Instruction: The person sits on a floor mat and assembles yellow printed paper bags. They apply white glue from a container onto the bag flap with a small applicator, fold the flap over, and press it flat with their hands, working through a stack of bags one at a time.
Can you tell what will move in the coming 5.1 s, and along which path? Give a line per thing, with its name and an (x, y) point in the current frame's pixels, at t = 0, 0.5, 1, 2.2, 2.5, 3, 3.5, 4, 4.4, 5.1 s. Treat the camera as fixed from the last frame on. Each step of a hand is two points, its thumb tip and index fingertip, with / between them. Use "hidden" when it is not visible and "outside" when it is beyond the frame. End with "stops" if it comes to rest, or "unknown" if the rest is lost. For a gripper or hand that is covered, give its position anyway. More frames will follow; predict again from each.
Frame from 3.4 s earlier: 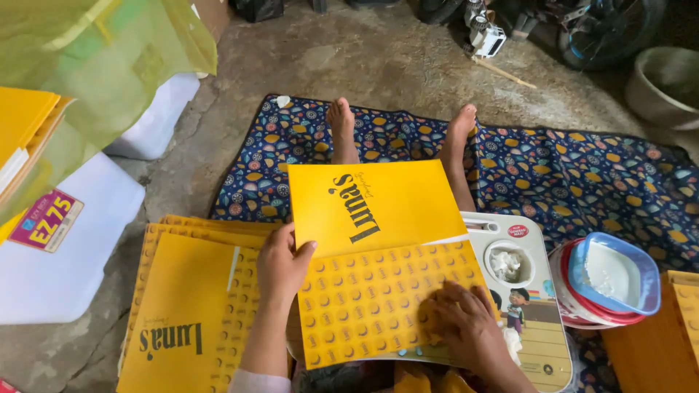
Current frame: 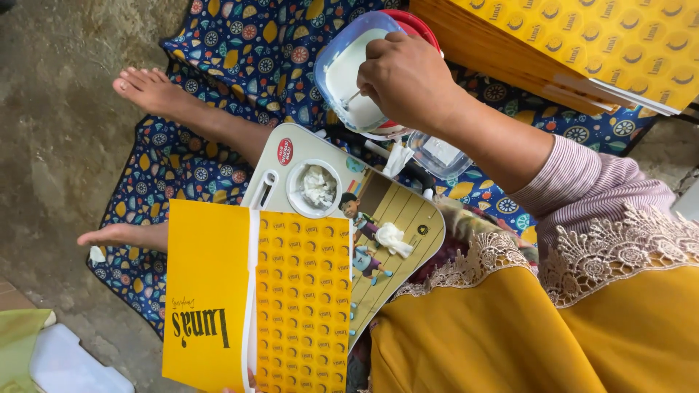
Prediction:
yellow Luna's paper bag: hidden hidden (254, 294) (265, 310) (250, 304) (233, 340) (233, 351) (241, 336) (243, 330) (239, 324)
small glue applicator stick: (352, 98) (347, 92) (351, 87) (334, 335) (323, 355) (296, 305) (267, 387) (264, 391) (258, 362) (255, 344)
right hand: (367, 82)/(368, 81) (369, 72)/(363, 72) (378, 78)/(377, 66) (342, 334)/(348, 341) (322, 357)/(319, 348) (309, 303)/(299, 302) (277, 376)/(268, 379) (274, 379)/(270, 382) (273, 351)/(264, 356) (269, 332)/(266, 334)

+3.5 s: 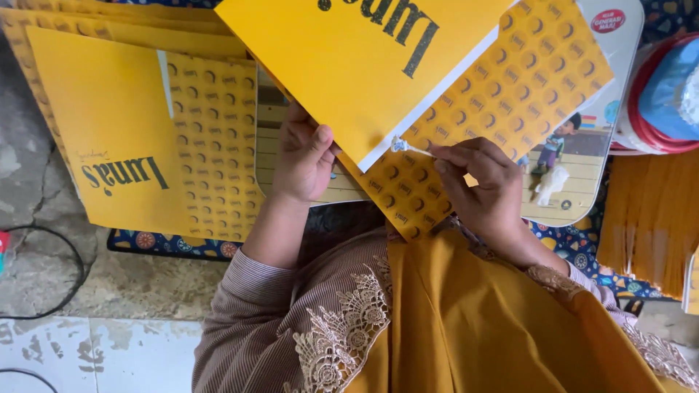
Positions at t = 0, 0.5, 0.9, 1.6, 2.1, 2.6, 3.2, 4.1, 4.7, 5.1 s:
yellow Luna's paper bag: (415, 76) (413, 74) (414, 72) (417, 63) (413, 60) (431, 52) (432, 52) (411, 56) stops
small glue applicator stick: (411, 147) (402, 145) (428, 120) (438, 105) (473, 65) (504, 36) (508, 31) (469, 81) (472, 76) (466, 82)
left hand: (324, 129)/(319, 99) (325, 129)/(323, 101) (326, 128)/(323, 104) (322, 129)/(318, 99) (315, 134)/(310, 100) (328, 130)/(329, 111) (326, 131)/(325, 103) (303, 133)/(298, 102) stops
right hand: (441, 158)/(436, 148) (436, 155)/(432, 152) (462, 137)/(454, 130) (476, 121)/(465, 117) (506, 83)/(501, 78) (534, 64)/(531, 49) (536, 61)/(535, 46) (505, 96)/(496, 96) (509, 94)/(498, 89) (504, 102)/(495, 99)

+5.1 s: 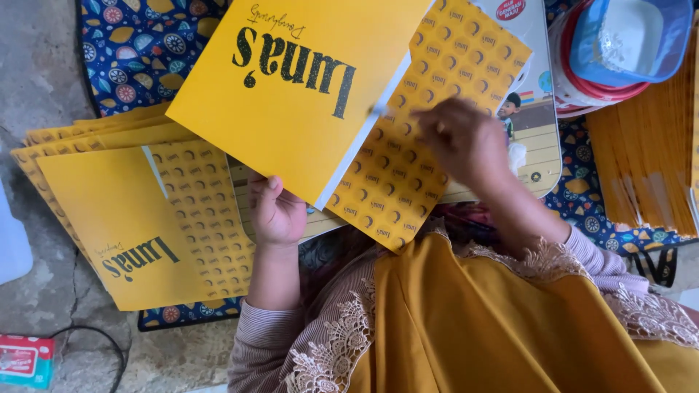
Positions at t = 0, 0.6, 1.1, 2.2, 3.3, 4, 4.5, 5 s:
yellow Luna's paper bag: (352, 96) (353, 97) (350, 99) (342, 124) (338, 117) (343, 103) (346, 102) (339, 105)
small glue applicator stick: (391, 112) (378, 134) (375, 137) (315, 233) (406, 103) (409, 72) (423, 60) (400, 87)
left hand: (272, 183)/(261, 158) (274, 183)/(262, 157) (275, 179)/(264, 156) (281, 176)/(274, 157) (280, 179)/(270, 152) stops
right hand: (428, 121)/(420, 121) (418, 137)/(409, 138) (410, 144)/(400, 144) (353, 230)/(336, 227) (432, 121)/(425, 114) (437, 84)/(431, 79) (446, 71)/(445, 65) (426, 97)/(422, 91)

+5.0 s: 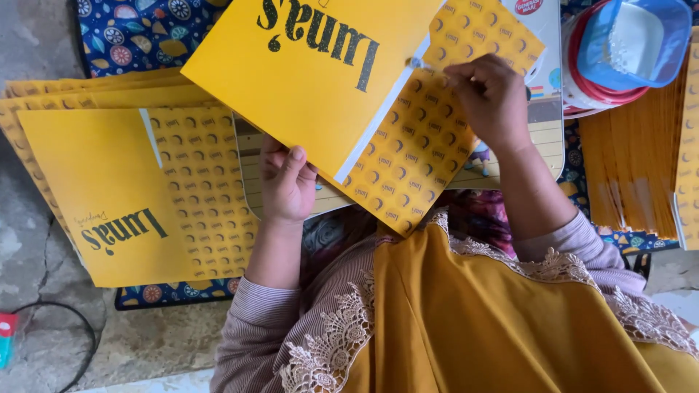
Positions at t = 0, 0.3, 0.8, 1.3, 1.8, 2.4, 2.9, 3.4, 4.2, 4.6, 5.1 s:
yellow Luna's paper bag: (367, 79) (367, 82) (364, 82) (363, 83) (364, 89) (363, 92) (360, 96) (359, 96) (360, 96) (363, 94) (366, 95)
small glue applicator stick: (427, 67) (399, 111) (423, 84) (337, 214) (371, 149) (359, 166) (351, 182) (343, 186) (346, 177) (350, 181) (375, 144)
left hand: (298, 154)/(292, 123) (294, 155)/(283, 126) (294, 155)/(283, 125) (294, 154)/(286, 128) (298, 152)/(288, 129) (299, 153)/(288, 128) (302, 147)/(287, 131) (304, 139)/(287, 129) (303, 138)/(284, 128) (296, 141)/(286, 128) (301, 149)/(288, 130)
right hand: (452, 80)/(450, 72) (434, 118)/(423, 117) (455, 95)/(444, 91) (371, 205)/(365, 204) (406, 156)/(398, 158) (399, 171)/(387, 179) (385, 181)/(382, 184) (374, 187)/(370, 184) (380, 184)/(373, 178) (386, 180)/(376, 178) (404, 149)/(401, 153)

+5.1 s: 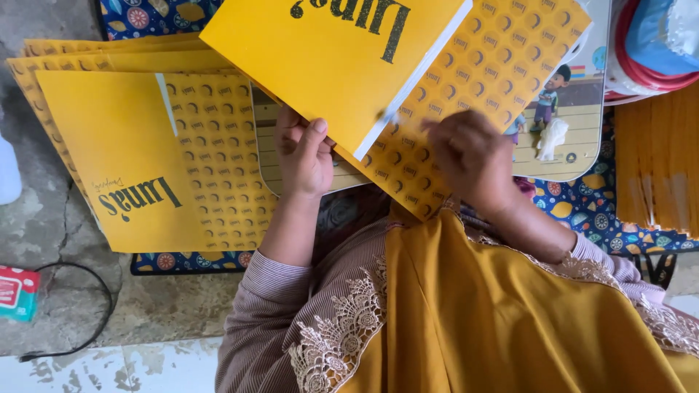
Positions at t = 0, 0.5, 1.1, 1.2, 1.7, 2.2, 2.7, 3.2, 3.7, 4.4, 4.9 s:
yellow Luna's paper bag: (395, 66) (406, 51) (414, 48) (414, 46) (412, 44) (411, 44) (400, 58) (403, 61) (398, 68) (418, 69) (387, 75)
small glue applicator stick: (402, 120) (399, 137) (456, 54) (464, 43) (487, 2) (493, 10) (423, 108) (359, 199) (441, 131) (603, 167) hidden
left hand: (321, 122)/(308, 101) (318, 128)/(301, 99) (321, 128)/(309, 101) (322, 128)/(313, 101) (322, 126)/(311, 96) (319, 127)/(308, 96) (303, 133)/(290, 102) (313, 131)/(310, 112) (305, 130)/(288, 109) (314, 126)/(323, 105) (274, 114)/(283, 82)
right hand: (433, 127)/(430, 132) (440, 143)/(433, 140) (490, 74)/(483, 62) (499, 63)/(491, 49) (516, 27)/(510, 13) (517, 39)/(515, 24) (457, 121)/(449, 118) (399, 196)/(386, 191) (476, 138)/(472, 138) (594, 184)/(600, 171) (659, 88)/(665, 75)

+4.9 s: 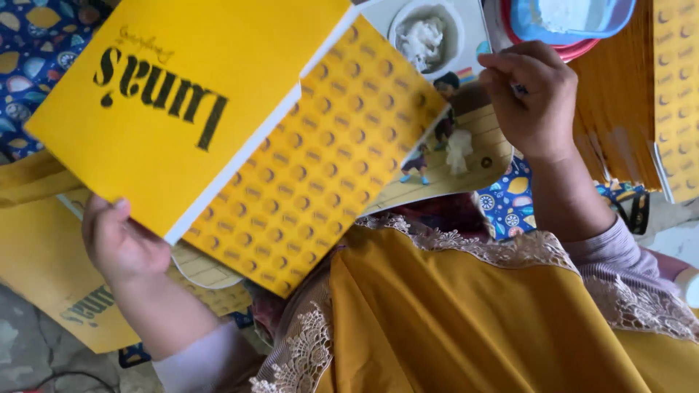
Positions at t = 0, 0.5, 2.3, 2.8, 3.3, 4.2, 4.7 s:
yellow Luna's paper bag: (240, 131) (242, 126) hidden (217, 147) (249, 136) (212, 161) (214, 161)
crumpled white tissue wad: (458, 150) (467, 126) (426, 110) (426, 110) (426, 110) hidden hidden
folded white tissue: hidden hidden (534, 53) (449, 88) (354, 128) (97, 198) (111, 191)
left hand: (126, 208)/(125, 177) (125, 210)/(125, 194) unknown
right hand: (487, 75)/(484, 63) (472, 124)/(476, 110) (563, 91)/(564, 77) (459, 98)/(454, 100) (384, 112)/(379, 101) (161, 184)/(137, 198) (159, 178)/(147, 186)

